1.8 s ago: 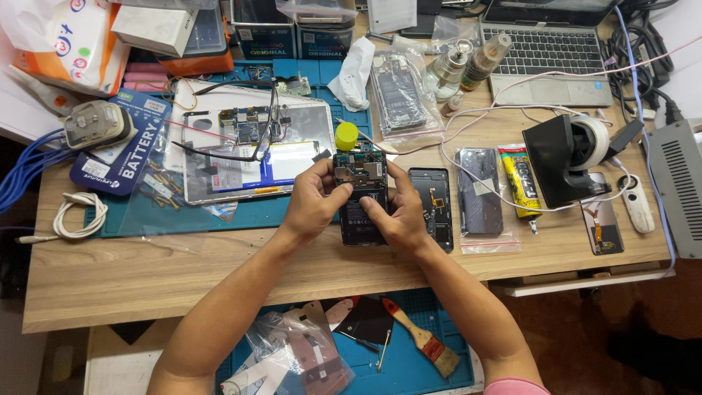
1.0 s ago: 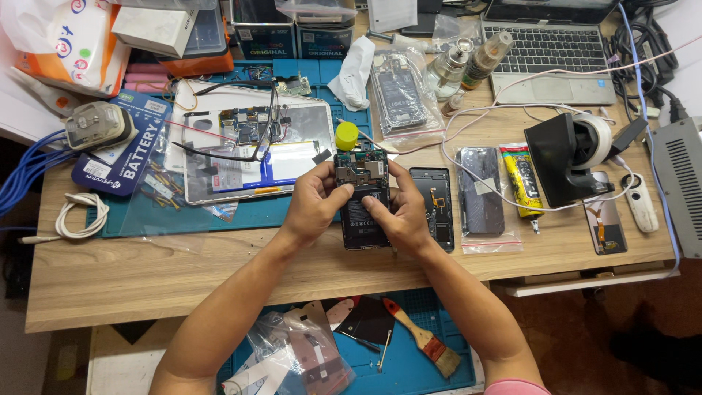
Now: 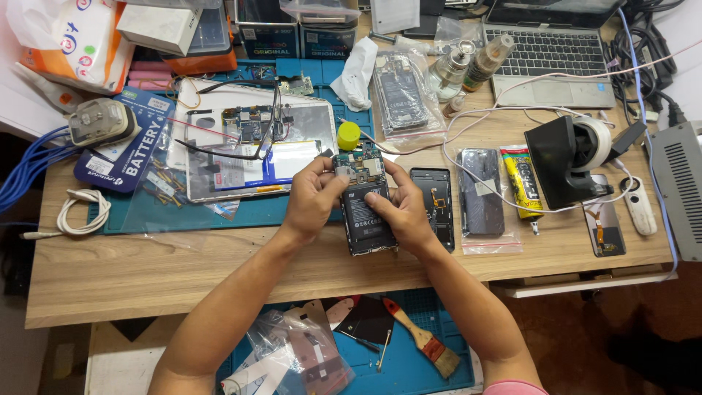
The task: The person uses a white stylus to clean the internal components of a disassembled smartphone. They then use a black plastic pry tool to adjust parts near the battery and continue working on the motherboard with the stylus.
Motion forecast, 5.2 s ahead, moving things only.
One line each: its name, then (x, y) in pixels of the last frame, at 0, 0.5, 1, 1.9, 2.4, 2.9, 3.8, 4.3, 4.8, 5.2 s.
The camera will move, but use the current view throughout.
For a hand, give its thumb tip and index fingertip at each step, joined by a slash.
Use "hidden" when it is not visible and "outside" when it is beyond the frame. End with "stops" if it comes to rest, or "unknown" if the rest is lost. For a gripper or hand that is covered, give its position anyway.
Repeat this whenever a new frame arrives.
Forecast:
opened smartphone with exposed battery and motherboard: (365, 203) (363, 195) (360, 196) (361, 197) (361, 198) (362, 201) (366, 209) (366, 210) (363, 215) (362, 217)
left hand: (350, 176)/(352, 169) (365, 199)/(368, 159) (362, 201)/(368, 162) (368, 198)/(372, 165) (367, 199)/(372, 165) (365, 198)/(376, 168) (365, 213)/(380, 176) (366, 218)/(379, 178) (365, 209)/(379, 187) (363, 208)/(379, 193)
right hand: (371, 195)/(376, 160) (369, 192)/(398, 151) (359, 206)/(356, 177) (358, 206)/(356, 180) (358, 206)/(356, 180) (358, 205)/(360, 182) (366, 197)/(373, 191) (367, 197)/(373, 196) (370, 196)/(378, 190) (371, 198)/(386, 180)

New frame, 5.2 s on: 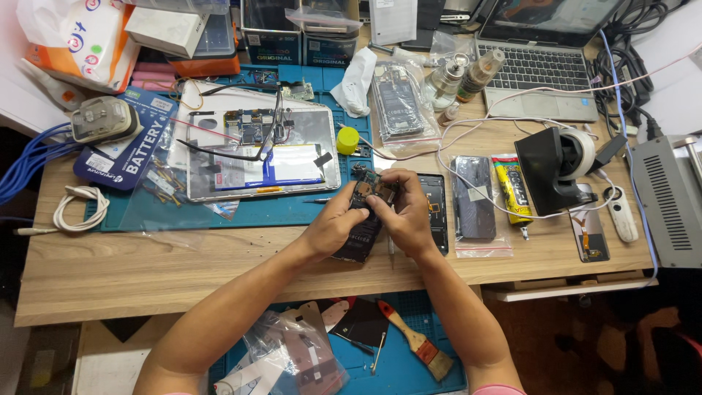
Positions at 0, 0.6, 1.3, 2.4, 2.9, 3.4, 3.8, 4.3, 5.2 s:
right hand: (371, 197)/(386, 180) (381, 189)/(385, 169) (383, 189)/(386, 169) (383, 189)/(387, 169) (383, 189)/(386, 170) (383, 190)/(386, 170) (381, 193)/(384, 173) (381, 191)/(384, 172) (408, 180)/(384, 170)

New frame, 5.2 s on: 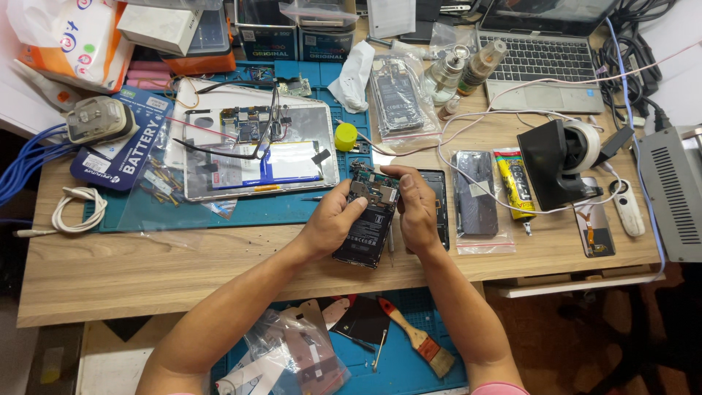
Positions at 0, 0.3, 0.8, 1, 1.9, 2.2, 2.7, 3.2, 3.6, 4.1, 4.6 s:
opened smartphone with exposed battery and motherboard: (366, 218) (366, 218) (366, 217) (366, 216) (370, 218) (369, 218) (370, 218) (369, 218) (371, 215) (384, 296) outside
left hand: (363, 197)/(375, 194) (361, 197)/(374, 194) (358, 203)/(374, 193) (358, 201)/(373, 192) (363, 203)/(376, 197) (362, 202)/(375, 197) (362, 202)/(375, 199) (363, 213)/(375, 201) (372, 208)/(383, 194) (382, 282)/(390, 258) outside/(334, 369)
right hand: (407, 176)/(382, 167) (400, 171)/(379, 159) (389, 184)/(381, 169) (386, 184)/(380, 169) (389, 179)/(382, 165) (389, 180)/(382, 167) (389, 180)/(382, 167) (397, 178)/(383, 168) (415, 175)/(391, 155) (405, 284)/(412, 223) (433, 364)/(428, 330)

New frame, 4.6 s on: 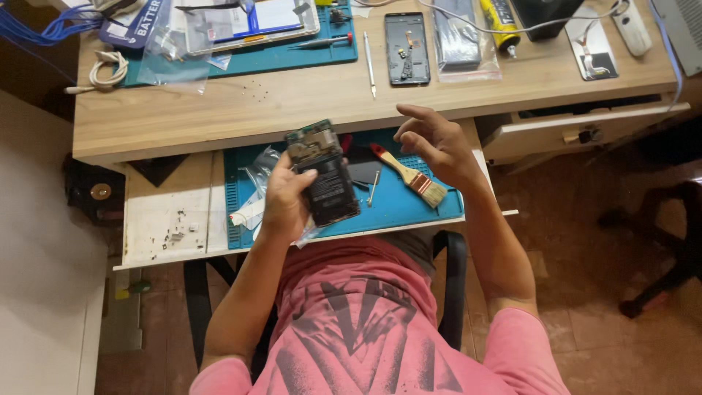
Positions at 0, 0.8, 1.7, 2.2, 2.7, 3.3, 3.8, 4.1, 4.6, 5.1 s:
opened smartphone with exposed battery and motherboard: (322, 173) (253, 190) (258, 184) (280, 193) (293, 205) (329, 216) (327, 217) (325, 216) stops
thin white stylus: (370, 64) (370, 64) (370, 64) (370, 64) (383, 64) (383, 200) (368, 200) (366, 199) stops
left hand: (319, 172)/(313, 146) (245, 187)/(245, 168) (238, 176)/(245, 157) (266, 183)/(266, 167) (286, 194)/(285, 170) (322, 210)/(307, 170) (320, 211)/(306, 171) (316, 213)/(300, 173) stops
right hand: (404, 137)/(397, 109) (364, 198)/(360, 191) (367, 201)/(362, 195) (366, 84)/(379, 60) (389, 81)/(392, 80) (362, 201)/(364, 193) (351, 204)/(352, 194) stops

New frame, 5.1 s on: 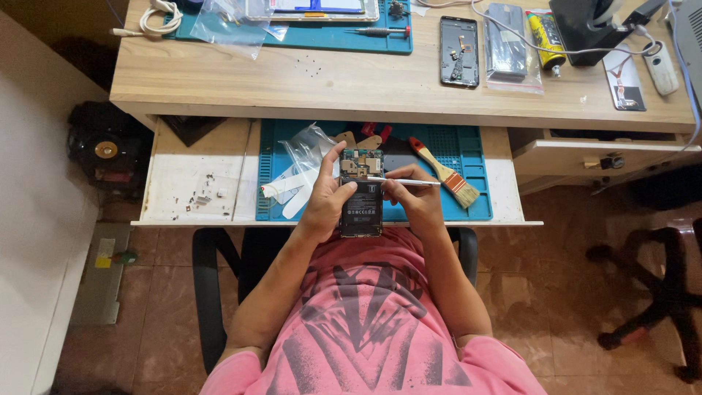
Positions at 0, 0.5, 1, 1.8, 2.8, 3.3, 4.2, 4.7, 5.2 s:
thin white stylus: (401, 181) (404, 185) (399, 190) (403, 178) (403, 180) (402, 183) (432, 177) (442, 179) (445, 179)
right hand: (387, 183)/(387, 176) (386, 184)/(388, 177) (381, 185)/(386, 179) (390, 179)/(389, 173) (387, 185)/(387, 175) (386, 185)/(385, 177) (417, 175)/(413, 169) (425, 175)/(421, 169) (429, 176)/(426, 169)

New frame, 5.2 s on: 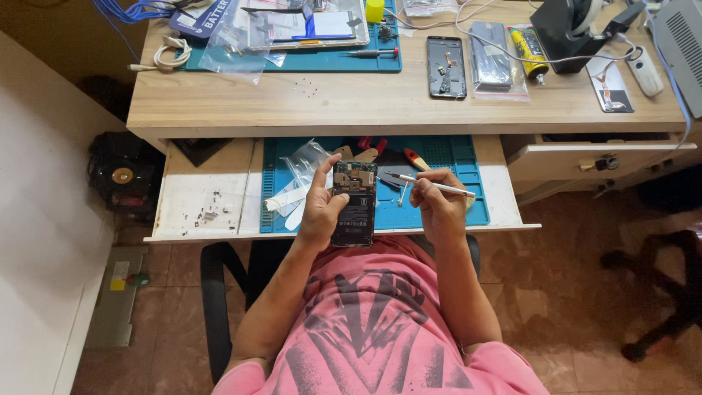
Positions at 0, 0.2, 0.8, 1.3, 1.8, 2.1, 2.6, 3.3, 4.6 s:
left hand: (346, 196)/(338, 152) (348, 197)/(341, 153) (351, 200)/(345, 156) (353, 202)/(347, 155) (353, 202)/(349, 156) (354, 201)/(350, 156) (351, 200)/(348, 156) (354, 203)/(351, 159) (340, 191)/(336, 150)

